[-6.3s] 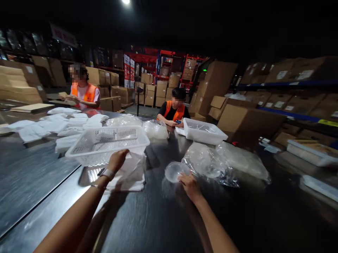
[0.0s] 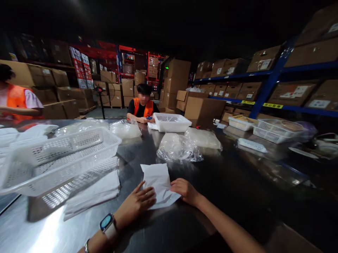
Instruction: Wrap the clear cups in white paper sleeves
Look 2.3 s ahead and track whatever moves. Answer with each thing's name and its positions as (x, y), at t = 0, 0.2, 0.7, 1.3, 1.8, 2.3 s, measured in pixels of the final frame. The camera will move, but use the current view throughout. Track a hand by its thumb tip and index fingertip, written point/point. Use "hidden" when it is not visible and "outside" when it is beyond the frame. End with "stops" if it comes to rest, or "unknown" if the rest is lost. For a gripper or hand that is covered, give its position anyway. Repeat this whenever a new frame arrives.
white paper sleeve: (160, 186) (159, 184) (154, 214) (155, 227) (155, 234) (152, 235)
left hand: (149, 202)/(157, 200) (143, 197)/(153, 194) (138, 179)/(137, 182) (136, 234)/(129, 242) (130, 236)/(129, 245) (125, 236)/outside
right hand: (174, 192)/(169, 192) (175, 192)/(171, 193) (173, 176)/(177, 182) (182, 219)/(183, 233) (179, 223)/(180, 239) (175, 220)/(178, 238)

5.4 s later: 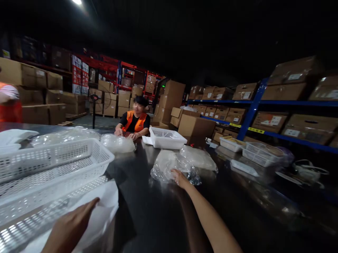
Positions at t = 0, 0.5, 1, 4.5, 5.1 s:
white paper sleeve: (98, 214) (128, 225) (128, 215) (145, 227) (143, 230)
left hand: (83, 215)/(97, 202) (114, 246)/(118, 251) (115, 240)/(130, 224) (109, 251)/(127, 224) (125, 236)/(130, 238)

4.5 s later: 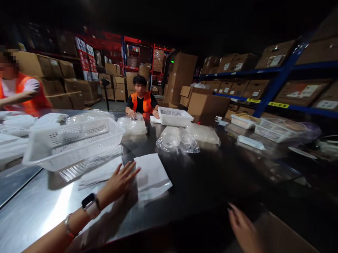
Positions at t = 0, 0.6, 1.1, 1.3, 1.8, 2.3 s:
white paper sleeve: (152, 176) (149, 174) (147, 185) (143, 199) (144, 201) (144, 204)
left hand: (129, 185)/(139, 172) (137, 175)/(141, 178) (136, 192)/(139, 194) (129, 213)/(135, 205) (120, 207)/(122, 220) (121, 206)/(122, 216)
right hand: (217, 202)/(212, 195) (164, 172)/(159, 175) (165, 181)/(154, 183) (166, 205)/(154, 206) (164, 198)/(164, 212) (163, 194)/(163, 209)

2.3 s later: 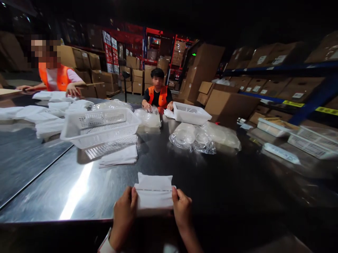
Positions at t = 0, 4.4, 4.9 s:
right hand: (174, 188)/(172, 201) (198, 163)/(197, 166) (203, 168)/(199, 166)

